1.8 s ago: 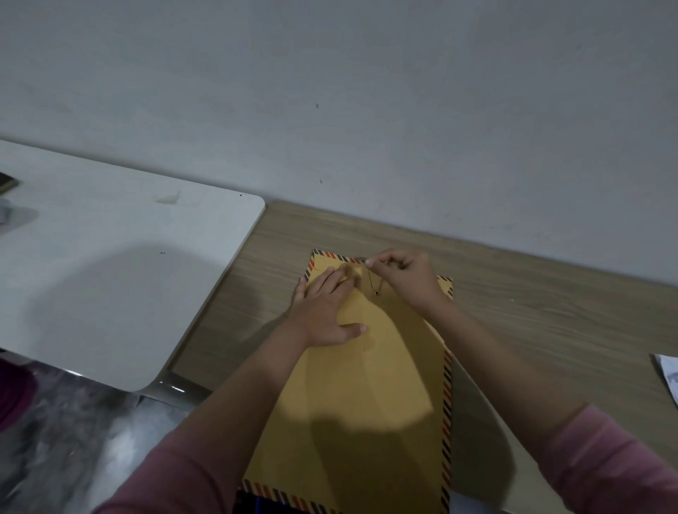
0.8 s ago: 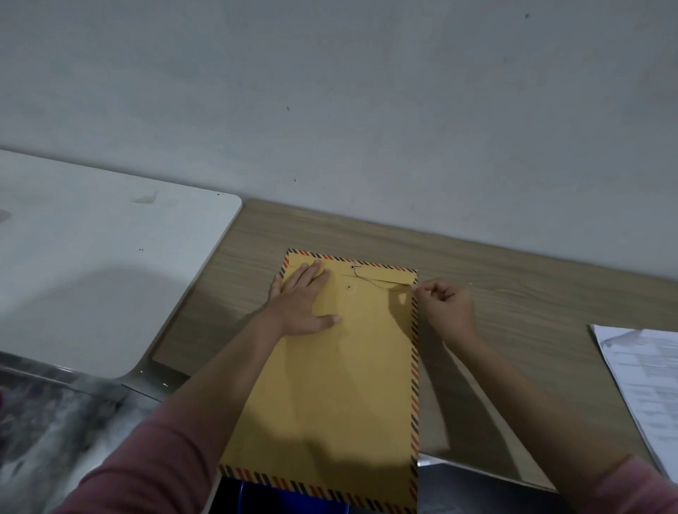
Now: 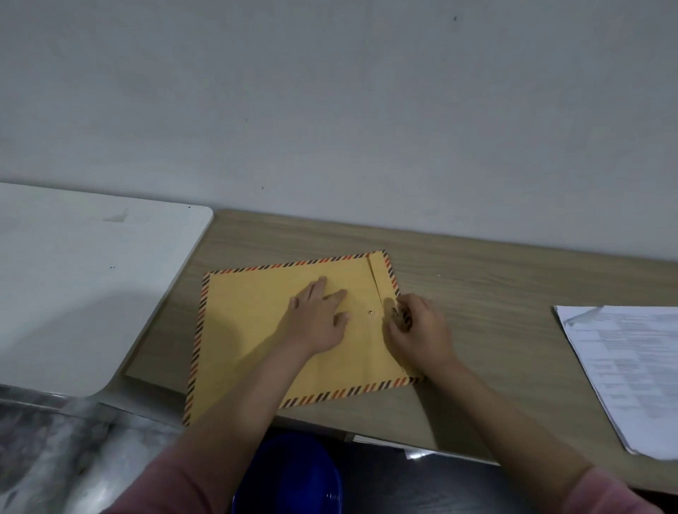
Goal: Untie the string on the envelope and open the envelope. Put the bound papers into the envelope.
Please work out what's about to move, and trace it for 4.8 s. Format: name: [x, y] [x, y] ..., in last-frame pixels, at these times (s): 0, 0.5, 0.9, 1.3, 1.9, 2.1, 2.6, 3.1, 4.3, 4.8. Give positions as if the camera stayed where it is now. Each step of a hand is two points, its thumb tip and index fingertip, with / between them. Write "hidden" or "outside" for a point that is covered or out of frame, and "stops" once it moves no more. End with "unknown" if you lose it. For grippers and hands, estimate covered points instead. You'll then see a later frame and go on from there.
yellow string-tie envelope with striped border: [295, 331] [306, 330] [340, 332] [340, 332] [354, 325] [360, 326] [399, 344] [432, 347] [434, 349] [439, 349]
stapled stack of printed papers: [641, 371] [641, 371] [641, 371] [641, 371] [641, 371] [641, 371] [641, 371] [641, 371] [624, 369] [673, 333]
left hand: [345, 311]/[344, 285] [362, 322]/[352, 288] [392, 332]/[385, 296] [392, 331]/[384, 295] [457, 342]/[418, 306] [458, 344]/[422, 311] [476, 354]/[466, 349] [512, 383]/[488, 331] [538, 385]/[486, 319] [544, 398]/[494, 318]
right hand: [389, 317]/[397, 303] [407, 318]/[408, 310] [455, 337]/[437, 308] [441, 346]/[427, 332] [469, 368]/[460, 342] [473, 371]/[466, 344] [501, 389]/[486, 356] [536, 394]/[519, 366] outside outside

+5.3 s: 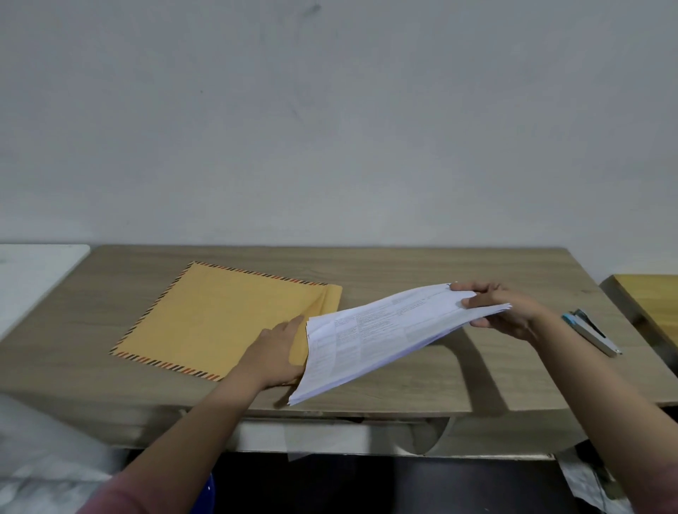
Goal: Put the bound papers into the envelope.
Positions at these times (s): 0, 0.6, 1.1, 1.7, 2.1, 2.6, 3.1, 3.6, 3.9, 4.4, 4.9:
yellow string-tie envelope with striped border: [233, 323] [242, 321] [244, 321] [249, 315] [244, 313] [251, 317] [256, 321] [252, 324] [262, 327] [314, 322] [315, 316]
stapled stack of printed papers: [390, 331] [394, 341] [403, 345] [409, 349] [410, 345] [403, 318] [407, 306] [399, 317] [383, 326] [388, 331] [382, 289]
left hand: [316, 366]/[302, 312] [311, 369]/[320, 329] [290, 370]/[319, 317] [297, 345]/[324, 316] [298, 342]/[310, 312] [301, 348]/[317, 318] [343, 388]/[333, 318] [341, 394]/[341, 320] [368, 379]/[356, 317] [370, 353]/[380, 306] [377, 333]/[385, 286]
right hand: [463, 305]/[448, 291] [458, 311]/[446, 292] [468, 320]/[453, 298] [476, 327]/[462, 305] [478, 319]/[463, 298] [487, 282]/[471, 277] [487, 278]/[475, 262] [478, 294]/[469, 268] [453, 315]/[450, 288] [390, 322]/[397, 298] [365, 327]/[366, 300]

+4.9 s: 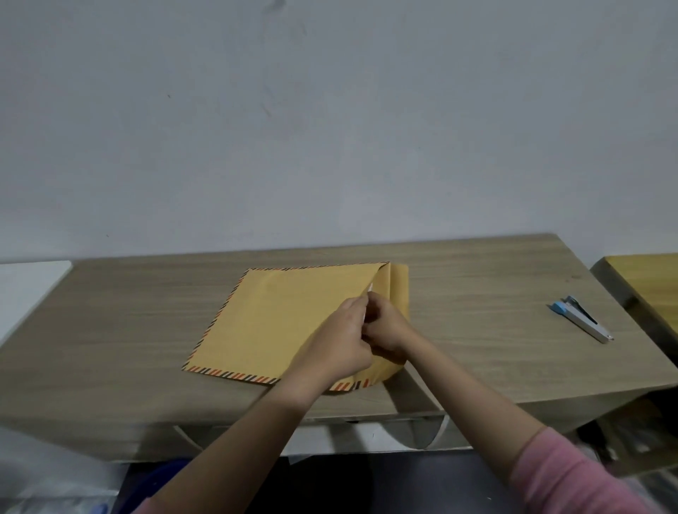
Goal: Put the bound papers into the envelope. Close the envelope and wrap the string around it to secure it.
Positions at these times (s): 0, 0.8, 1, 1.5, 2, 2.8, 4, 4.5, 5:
yellow string-tie envelope with striped border: [301, 322] [297, 324] [286, 326] [267, 357] [293, 397] [356, 409] [362, 403] [350, 413] [355, 414]
left hand: [364, 336]/[370, 287] [361, 345]/[359, 307] [346, 357]/[343, 322] [351, 349]/[332, 318] [349, 341]/[321, 310] [343, 351]/[328, 312] [334, 342]/[327, 313] [335, 359]/[332, 332] [336, 357]/[338, 328]
right hand: [354, 329]/[354, 301] [382, 318]/[384, 304] [380, 333]/[379, 321] [397, 309]/[395, 316] [363, 343]/[356, 338] [366, 356]/[360, 343] [339, 345]/[340, 348] [340, 328]/[346, 322] [361, 321]/[368, 318]

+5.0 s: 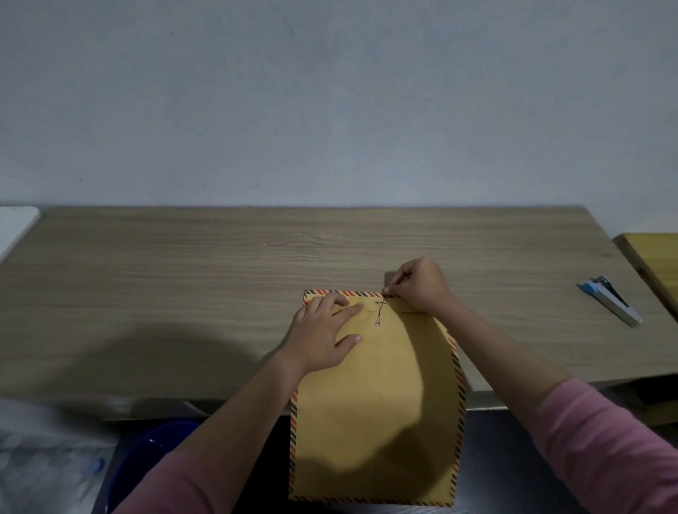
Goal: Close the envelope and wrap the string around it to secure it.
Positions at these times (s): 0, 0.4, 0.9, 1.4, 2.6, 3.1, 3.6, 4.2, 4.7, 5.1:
yellow string-tie envelope with striped border: [377, 391] [385, 393] [385, 389] [388, 390] [397, 384] [389, 391] [391, 391] [392, 392] [395, 392] [388, 390]
left hand: [360, 333]/[359, 301] [364, 332]/[363, 298] [363, 334]/[363, 303] [366, 336]/[367, 300] [367, 333]/[366, 291] [363, 342]/[358, 306] [363, 342]/[358, 303] [366, 341]/[358, 302] [366, 340]/[358, 301] [360, 346]/[345, 292]
right hand: [384, 294]/[392, 291] [378, 280]/[389, 279] [360, 292]/[378, 284] [382, 291]/[397, 288] [377, 320]/[374, 322] [367, 301]/[375, 295] [376, 296]/[384, 295] [391, 315]/[388, 317] [390, 317]/[386, 316] [385, 340]/[390, 307]

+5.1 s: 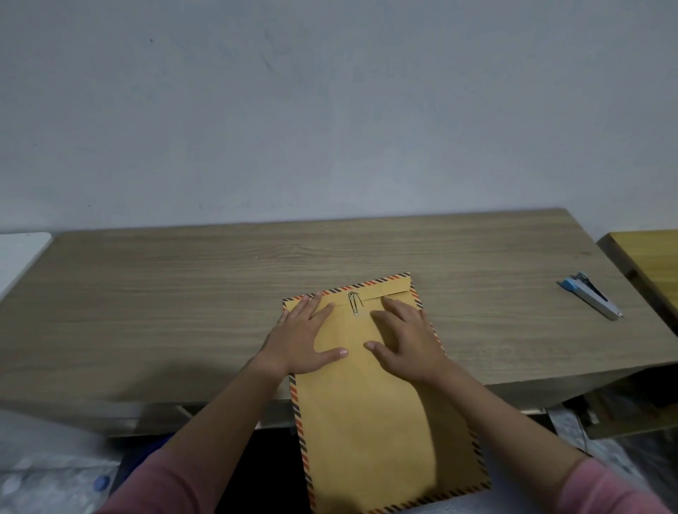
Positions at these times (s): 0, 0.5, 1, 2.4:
yellow string-tie envelope with striped border: [373, 390] [332, 364] [241, 298] [140, 301]
left hand: [345, 348]/[331, 298] [303, 318]/[287, 289] [211, 182]/[218, 168] [123, 304]/[112, 266]
right hand: [368, 342]/[374, 310] [359, 312]/[374, 284] [252, 196]/[252, 187] [151, 308]/[181, 269]

